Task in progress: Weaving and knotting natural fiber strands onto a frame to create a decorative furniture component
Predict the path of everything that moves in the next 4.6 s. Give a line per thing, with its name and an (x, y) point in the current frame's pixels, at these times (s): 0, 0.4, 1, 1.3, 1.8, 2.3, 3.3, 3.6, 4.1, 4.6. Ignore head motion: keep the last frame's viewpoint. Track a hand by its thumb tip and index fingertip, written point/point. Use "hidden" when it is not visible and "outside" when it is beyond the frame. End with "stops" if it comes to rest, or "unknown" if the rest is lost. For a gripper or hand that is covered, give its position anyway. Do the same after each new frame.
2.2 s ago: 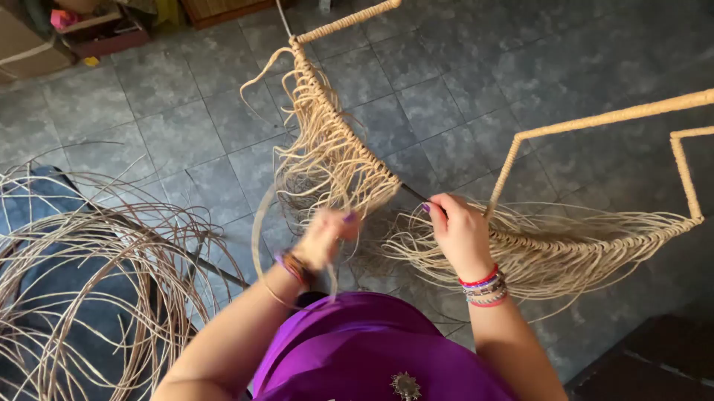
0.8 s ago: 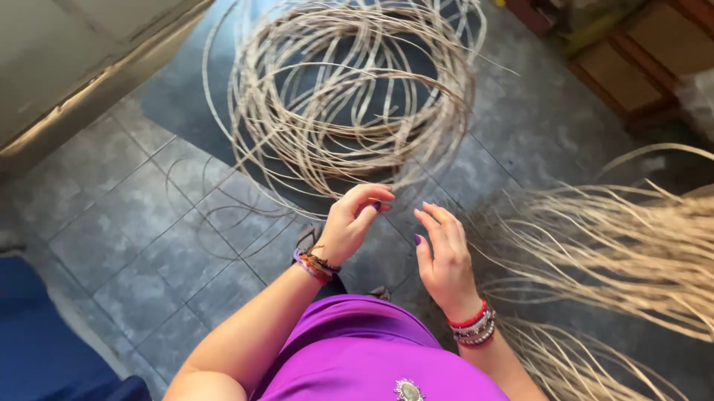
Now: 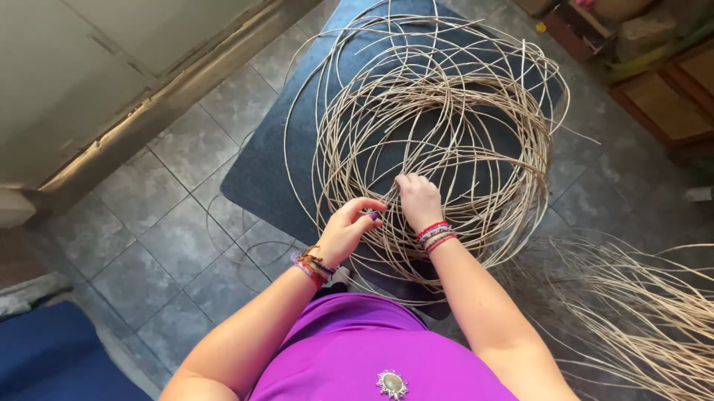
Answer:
tan fiber strand: hidden (411, 177) (493, 137) (513, 184) (538, 224) (586, 350) outside outside outside outside
left hand: (372, 218)/(384, 209) (407, 190)/(436, 198) (529, 225)/(537, 251) (568, 284)/(578, 294) (575, 231)/(584, 259) (624, 273)/(610, 306) outside outside outside outside
right hand: (400, 185)/(399, 184) (413, 202)/(412, 201) (508, 294)/(558, 260) (541, 306)/(558, 279) (591, 369)/(575, 362) outside outside outside outside outside

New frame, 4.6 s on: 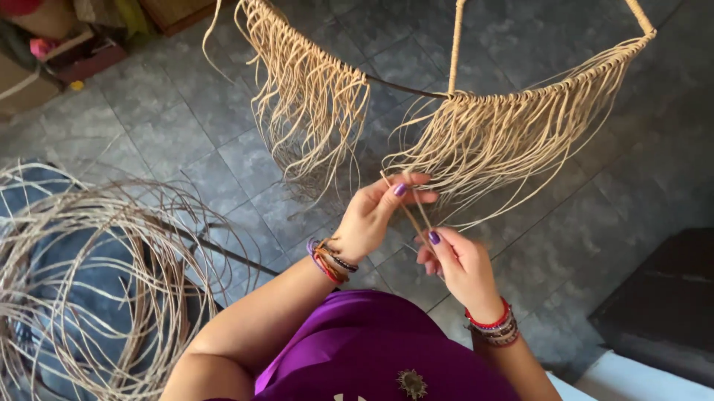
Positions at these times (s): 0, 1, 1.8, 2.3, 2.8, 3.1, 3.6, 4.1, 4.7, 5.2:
tan fiber strand: (430, 245) (433, 223) (429, 214) (414, 208) (395, 191) (386, 154) (377, 156) (397, 147) (383, 90) (392, 118)
left hand: (408, 186)/(433, 178) (400, 189)/(395, 134) (412, 227)/(417, 211) (412, 221)/(422, 184) (400, 208)/(405, 163) (319, 167)/(339, 156) (322, 146)/(332, 141) (342, 176)/(354, 150) (379, 130)/(383, 91) (395, 178)/(395, 178)
right hand: (432, 233)/(416, 250) (456, 232)/(447, 230) (441, 214)/(432, 209) (419, 207)/(415, 203) (398, 199)/(400, 199) (445, 172)/(436, 175) (463, 177)/(460, 183) (465, 147)/(455, 142) (393, 83)/(391, 84) (395, 129)/(376, 124)

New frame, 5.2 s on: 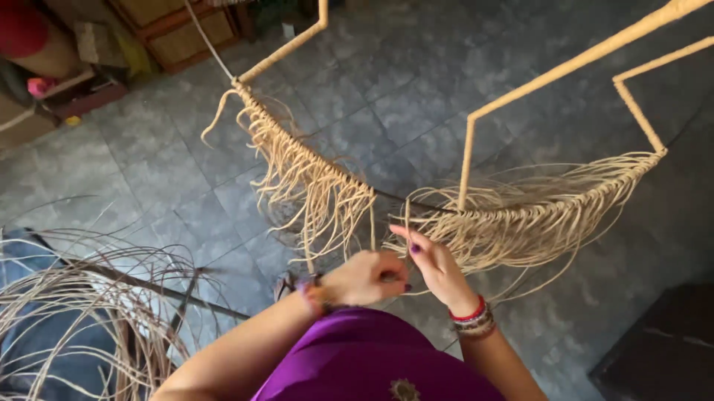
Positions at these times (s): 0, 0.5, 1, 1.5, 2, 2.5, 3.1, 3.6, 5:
tan fiber strand: (405, 223) (418, 215) (408, 216) (402, 206) (417, 205) (407, 205) (399, 204) (388, 206) (383, 181)
left hand: (407, 287)/(406, 284) (411, 194)/(408, 175) (405, 244)/(408, 226) (261, 190)/(256, 196) (342, 193)/(352, 186) (343, 182)/(354, 176) (282, 187)/(278, 178) (323, 185)/(327, 176) (375, 109)/(378, 145)
right hand: (408, 240)/(388, 229) (432, 226)/(427, 216) (415, 223)/(404, 224) (411, 223)/(401, 217) (427, 223)/(417, 221) (416, 223)/(407, 223) (414, 219)/(402, 216) (395, 217)/(379, 214) (384, 230)/(373, 232)

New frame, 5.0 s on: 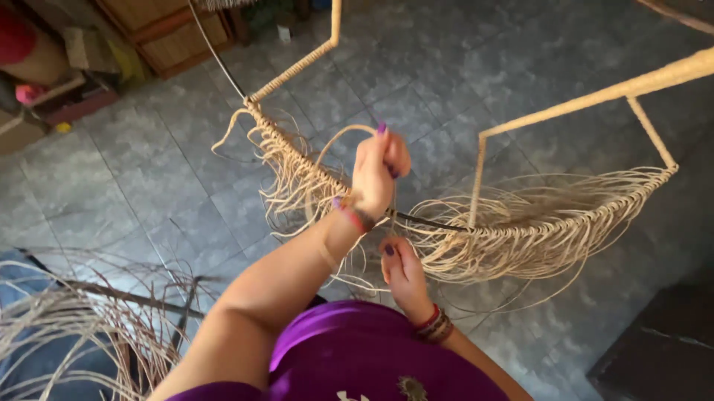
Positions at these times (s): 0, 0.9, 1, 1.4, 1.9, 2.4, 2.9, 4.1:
tan fiber strand: (393, 200) (379, 250) (376, 250) (360, 222) (360, 229) hidden hidden hidden
left hand: (385, 130)/(388, 165) (385, 286)/(378, 306) (390, 291)/(377, 305) (370, 257)/(365, 260) (331, 261)/(338, 244) outside outside outside
right hand: (392, 248)/(381, 250) (390, 236)/(390, 228) (386, 236)/(392, 232) (378, 221)/(408, 231) (369, 250)/(361, 227) outside outside outside

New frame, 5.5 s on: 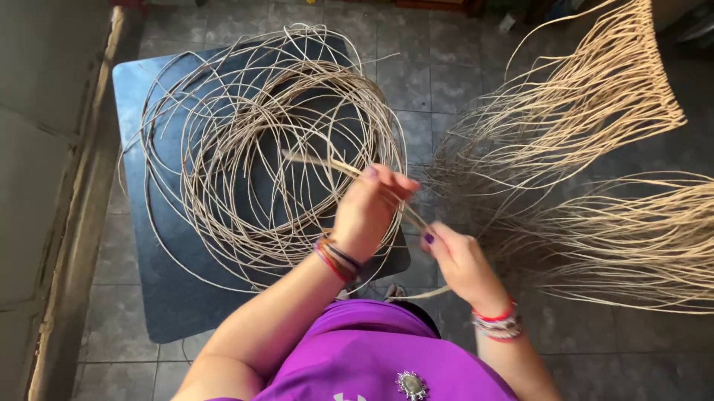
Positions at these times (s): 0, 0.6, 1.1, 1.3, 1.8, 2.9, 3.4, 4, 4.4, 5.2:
tan fiber strand: (396, 198) (398, 205) (442, 216) (419, 214) (441, 218) (617, 325) outside outside outside (707, 247)
left hand: (373, 168)/(389, 186) (345, 164)/(360, 172) (299, 151)/(324, 163) (421, 207)/(436, 209) (434, 207)/(445, 217) (636, 269)/(656, 272) outside (663, 197)/(690, 142) (620, 177)/(642, 180) (663, 231)/(695, 195)
right hand: (430, 238)/(423, 246) (451, 237)/(439, 243) (467, 241)/(449, 244) (434, 229)/(420, 226) (446, 236)/(428, 230) (616, 308)/(595, 339) (709, 326)/(692, 350) outside outside outside

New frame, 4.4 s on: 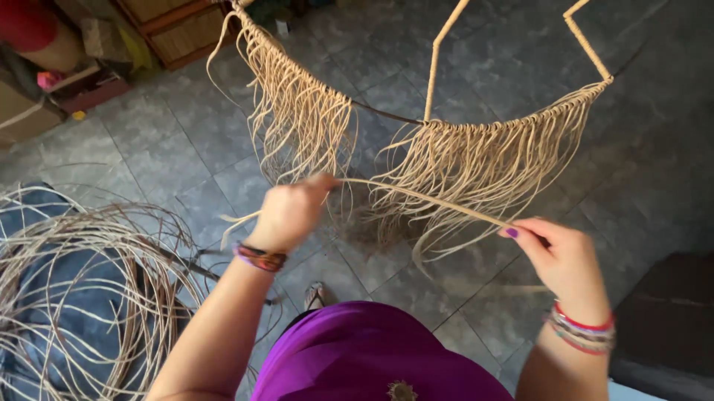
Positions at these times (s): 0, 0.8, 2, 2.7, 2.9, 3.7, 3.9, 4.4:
tan fiber strand: (452, 206) (410, 216) (390, 171) (427, 142) (415, 64) (386, 127) (389, 137) (390, 133)
left hand: (315, 194)/(337, 182) (372, 223)/(374, 176) (357, 161)/(357, 160) (361, 162)/(353, 128) (376, 168)/(378, 163) (386, 149)/(395, 150) (393, 118)/(391, 125) (372, 129)/(384, 117)
right hand: (514, 231)/(505, 229) (446, 223)/(442, 220) (425, 184)/(418, 190) (448, 140)/(433, 136) (453, 86)/(452, 72) (396, 160)/(386, 161) (397, 149)/(396, 154) (400, 143)/(393, 146)

